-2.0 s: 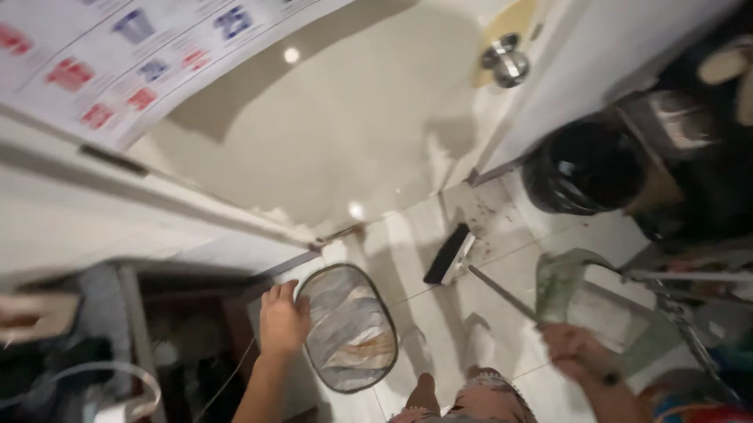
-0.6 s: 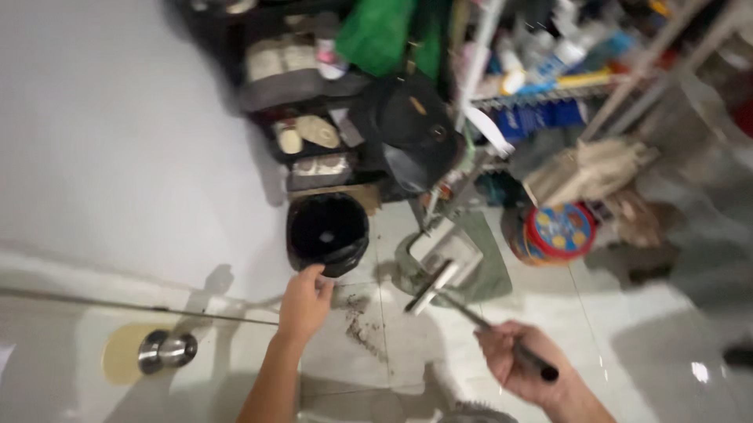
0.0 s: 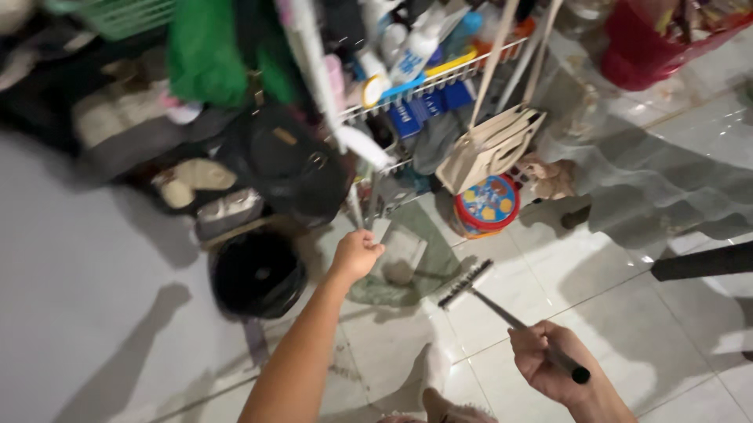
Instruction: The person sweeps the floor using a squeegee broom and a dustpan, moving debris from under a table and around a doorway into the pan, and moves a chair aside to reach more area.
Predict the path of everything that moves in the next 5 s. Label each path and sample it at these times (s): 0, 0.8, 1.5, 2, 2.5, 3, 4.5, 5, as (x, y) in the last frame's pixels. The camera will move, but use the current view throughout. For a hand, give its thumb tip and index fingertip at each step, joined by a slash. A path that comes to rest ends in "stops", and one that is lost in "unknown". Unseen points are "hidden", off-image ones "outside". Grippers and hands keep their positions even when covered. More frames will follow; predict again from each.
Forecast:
broom with dark handle and white head: (504, 314) (550, 316) (544, 386) (631, 377) (689, 274) (599, 342) (696, 365) (584, 375)
white long-handled dustpan: (394, 244) (388, 253) (406, 284) (467, 291) (455, 302) (454, 298) (446, 306) (459, 298)
left hand: (382, 247)/(372, 237) (403, 199)/(394, 214) (303, 229)/(305, 240) (467, 215)/(453, 220) (441, 243)/(439, 267) (520, 265)/(510, 276) (508, 283)/(507, 279) (519, 284)/(518, 281)
right hand: (531, 332)/(531, 331) (564, 331)/(553, 332) (549, 409)/(546, 416) (627, 414)/(626, 417) (689, 312)/(680, 317) (643, 422)/(636, 401) outside outside

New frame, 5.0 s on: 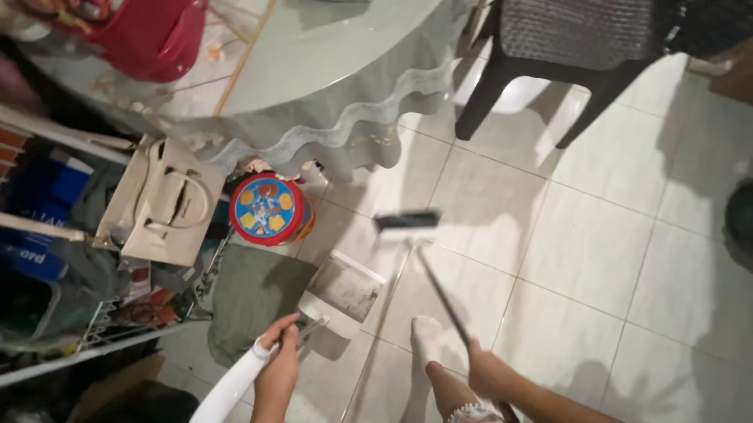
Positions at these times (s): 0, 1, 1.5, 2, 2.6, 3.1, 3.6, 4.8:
broom with dark handle and white head: (445, 302) (495, 310) outside (444, 380) outside outside outside outside
white long-handled dustpan: (341, 295) (369, 322) outside outside outside outside outside outside
left hand: (292, 328)/(295, 319) (294, 345)/(295, 329) outside outside outside outside outside outside
right hand: (481, 370)/(476, 345) (490, 380)/(495, 368) outside outside outside outside outside outside

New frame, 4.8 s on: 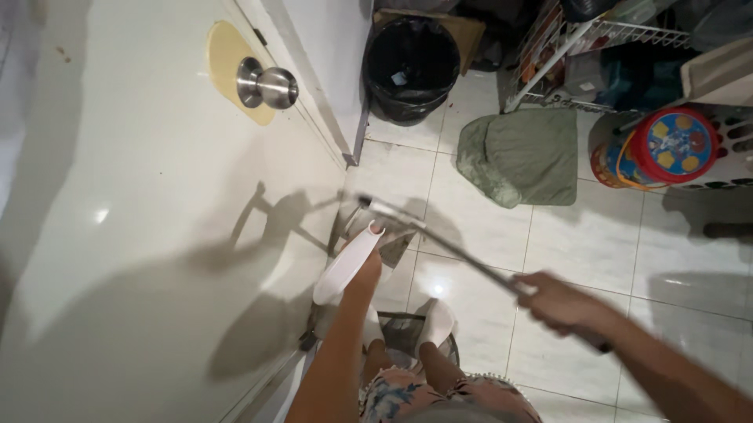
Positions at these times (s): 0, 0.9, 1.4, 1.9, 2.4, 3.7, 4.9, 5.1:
broom with dark handle and white head: (471, 262) (465, 232) (412, 173) (421, 199) (417, 154) (459, 211) (415, 267) (441, 277)
white long-handled dustpan: (379, 239) (375, 236) (374, 237) (364, 229) (353, 229) (361, 220) (358, 239) (363, 246)
black lined trash bin: (411, 68) (411, 68) (406, 70) (468, 71) stops
left hand: (372, 236)/(372, 232) (359, 235)/(358, 230) (358, 236)/(356, 232) (354, 228)/(352, 226) (351, 237)/(351, 234) (350, 235)/(348, 239) (339, 245)/(338, 250) (343, 250)/(339, 252)
right hand: (515, 303)/(509, 283) (488, 285)/(490, 290) (427, 212)/(431, 214) (425, 238)/(426, 239) (424, 183)/(423, 189) (504, 254)/(493, 234) (450, 329)/(445, 300) (489, 320)/(477, 297)

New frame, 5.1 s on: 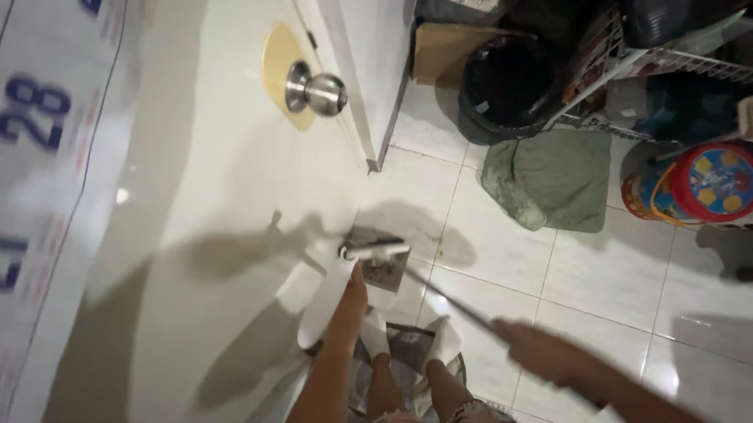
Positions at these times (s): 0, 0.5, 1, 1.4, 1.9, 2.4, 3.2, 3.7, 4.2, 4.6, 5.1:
broom with dark handle and white head: (459, 307) (429, 307) (458, 255) (441, 331) (485, 285) (547, 340) (542, 369) (685, 304) (667, 224) (616, 160) (593, 163)
white long-handled dustpan: (379, 264) (366, 273) (366, 281) (360, 293) (383, 278) (392, 278) (409, 259) (482, 197) (570, 15) outside outside
left hand: (357, 266)/(352, 267) (349, 278)/(339, 275) (344, 287)/(342, 288) (350, 286)/(347, 290) (387, 282)/(380, 274) (386, 285)/(379, 289) (383, 252)/(385, 245) (474, 84)/(471, 87) outside (548, 120)/(562, 120) (506, 120)/(510, 134)
right hand: (509, 360)/(496, 332) (457, 356)/(450, 336) (487, 307)/(480, 289) (490, 384)/(484, 359) (477, 352)/(477, 344) (595, 412)/(583, 385) outside/(586, 418) (713, 361)/(689, 351) (689, 240)/(707, 256) (637, 164)/(643, 179) (614, 168)/(623, 176)

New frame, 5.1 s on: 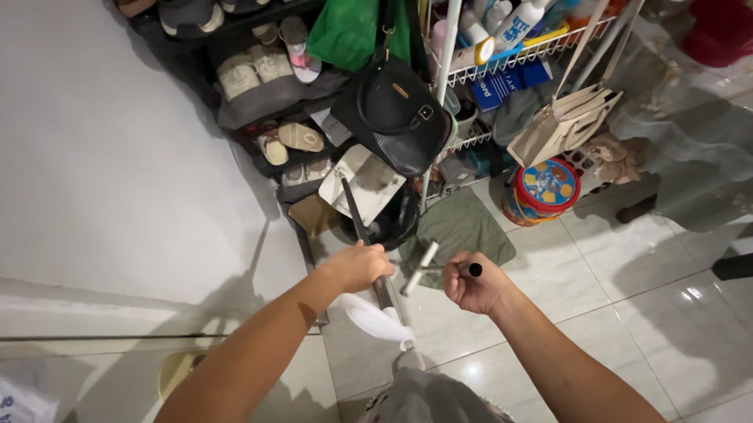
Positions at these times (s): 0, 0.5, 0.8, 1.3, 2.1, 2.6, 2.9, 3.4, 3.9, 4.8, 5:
broom with dark handle and white head: (440, 268) (447, 281) (444, 279) (444, 286) (446, 294) (463, 327) (475, 331) (463, 347) (424, 385) outside outside
white long-handled dustpan: (360, 186) (349, 190) (368, 204) (372, 203) (371, 207) (353, 234) (350, 305) outside outside outside outside
left hand: (373, 278)/(382, 282) (397, 293)/(402, 295) (393, 312)/(391, 318) (382, 309)/(389, 313) (384, 289)/(401, 288) (332, 258)/(339, 247) (333, 331)/(338, 323) outside outside outside outside
right hand: (454, 262)/(460, 266) (457, 273)/(463, 275) (455, 271)/(465, 282) (454, 278)/(462, 284) (455, 288)/(462, 297) (479, 336)/(473, 340) (505, 345)/(508, 346) (493, 358)/(499, 360) (458, 382)/(462, 383) outside (438, 396)/(443, 395)

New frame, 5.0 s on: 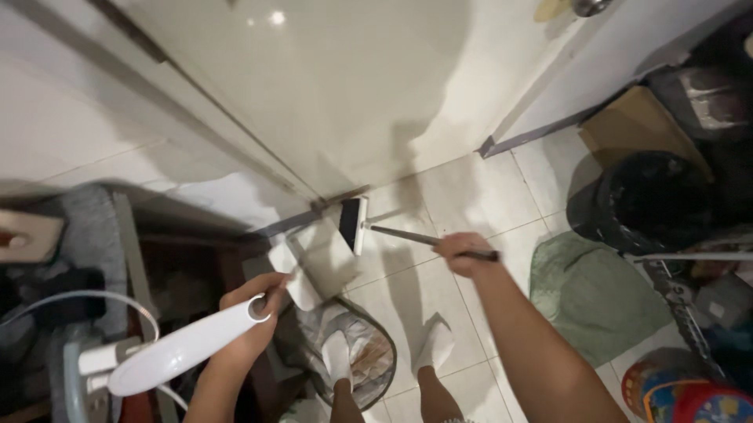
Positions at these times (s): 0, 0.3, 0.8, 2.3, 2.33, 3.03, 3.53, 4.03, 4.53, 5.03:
broom with dark handle and white head: (412, 236) (495, 257) (562, 244) (500, 261) (512, 258) (481, 272) (388, 310) (436, 272) (457, 265) (405, 289)
white long-handled dustpan: (312, 262) (360, 250) (384, 216) (363, 225) (362, 224) (338, 241) (319, 245) (317, 244) (310, 237) (331, 244)
left hand: (281, 287)/(284, 279) (317, 263)/(320, 259) (374, 227)/(379, 221) (362, 226)/(368, 218) (361, 225)/(366, 218) (338, 248)/(344, 240) (332, 254)/(335, 246) (326, 251)/(328, 246) (315, 246)/(317, 238) (321, 242)/(318, 236)
right hand: (444, 255)/(445, 261) (541, 287)/(549, 288) (608, 301)/(608, 290) (537, 313)/(528, 288) (540, 308)/(532, 285) (527, 327)/(513, 305) (422, 360)/(416, 341) (457, 345)/(451, 337) (491, 312)/(487, 283) (448, 333)/(441, 313)

